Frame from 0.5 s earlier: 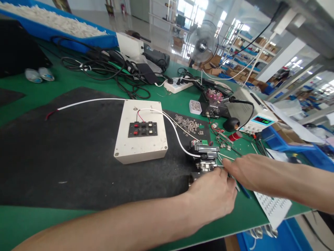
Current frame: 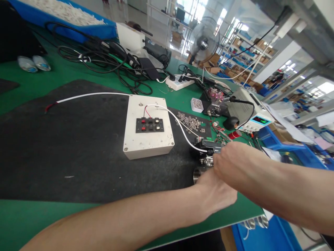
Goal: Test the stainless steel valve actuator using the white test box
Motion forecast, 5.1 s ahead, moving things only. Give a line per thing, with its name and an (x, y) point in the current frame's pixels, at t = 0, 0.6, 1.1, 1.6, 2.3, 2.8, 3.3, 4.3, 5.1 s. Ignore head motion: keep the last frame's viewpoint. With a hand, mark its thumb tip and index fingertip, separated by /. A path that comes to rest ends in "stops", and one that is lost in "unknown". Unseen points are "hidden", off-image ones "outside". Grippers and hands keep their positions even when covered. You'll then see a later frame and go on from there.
small silver wrench: (234, 162) (248, 159) (237, 162) (235, 161) (235, 162) (235, 162) (222, 162) (237, 162) (236, 162)
left hand: (229, 186)/(229, 186) (232, 189)/(229, 185) stops
right hand: (212, 162)/(224, 170) (247, 166)/(244, 160) (235, 164)/(235, 162) (232, 163)/(232, 162) (233, 164)/(232, 163) (233, 163)/(232, 162) (226, 164)/(220, 163) (247, 165)/(236, 162) (254, 166)/(243, 165)

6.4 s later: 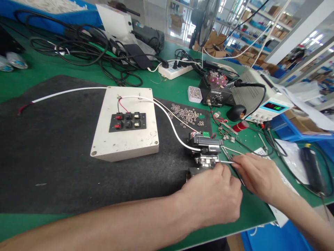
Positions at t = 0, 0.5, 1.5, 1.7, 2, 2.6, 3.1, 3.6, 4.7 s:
stainless steel valve with black actuator: (206, 160) (207, 159) (207, 160) (208, 163) (193, 170) (197, 169) (203, 152) (202, 150) (202, 153)
small silver wrench: (230, 162) (224, 162) (224, 163) (239, 165) (230, 166) (236, 168) (240, 170) stops
left hand: (238, 194)/(230, 190) (238, 195)/(231, 192) (236, 199)/(226, 199) (229, 207)/(225, 207) (203, 198)/(209, 171) (220, 200)/(220, 199) (122, 86)/(119, 79) (114, 91)/(119, 95) (116, 94)/(119, 96)
right hand: (236, 166)/(235, 166) (230, 165)/(228, 167) (232, 168)/(237, 175) (250, 176)/(248, 175) (241, 175)/(239, 169) (216, 148)/(199, 146) (215, 131)/(199, 130) (214, 129)/(199, 126) (215, 134)/(201, 130)

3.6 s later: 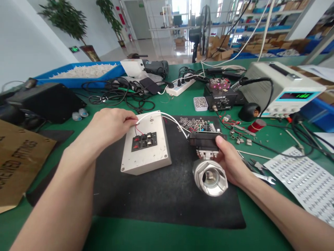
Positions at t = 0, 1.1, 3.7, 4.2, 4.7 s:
stainless steel valve with black actuator: (208, 158) (209, 161) hidden (208, 166) (208, 168)

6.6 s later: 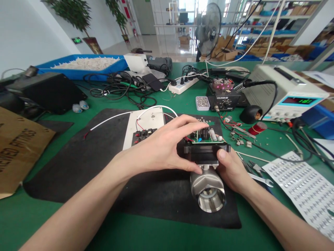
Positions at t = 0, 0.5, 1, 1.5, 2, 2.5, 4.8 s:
left hand: (201, 173)/(211, 128) (201, 171)/(211, 127) (200, 172)/(214, 126) (198, 171)/(202, 128) (197, 176)/(206, 127) (190, 173)/(203, 128) (139, 117)/(146, 116)

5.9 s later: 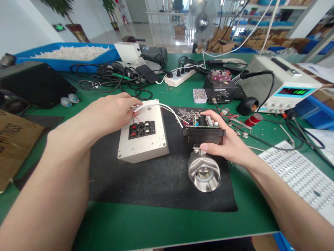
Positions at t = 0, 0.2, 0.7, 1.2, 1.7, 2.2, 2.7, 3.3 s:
left hand: (132, 110)/(141, 105) (134, 109)/(142, 105) (131, 110)/(134, 110) (129, 109)/(133, 111) (130, 110)/(133, 110) (131, 109)/(130, 110) stops

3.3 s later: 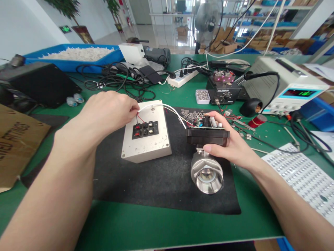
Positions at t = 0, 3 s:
stainless steel valve with black actuator: (207, 152) (215, 181)
left hand: (134, 110)/(134, 112) (203, 187)/(211, 183)
right hand: (204, 150)/(205, 116) (208, 141)/(205, 139)

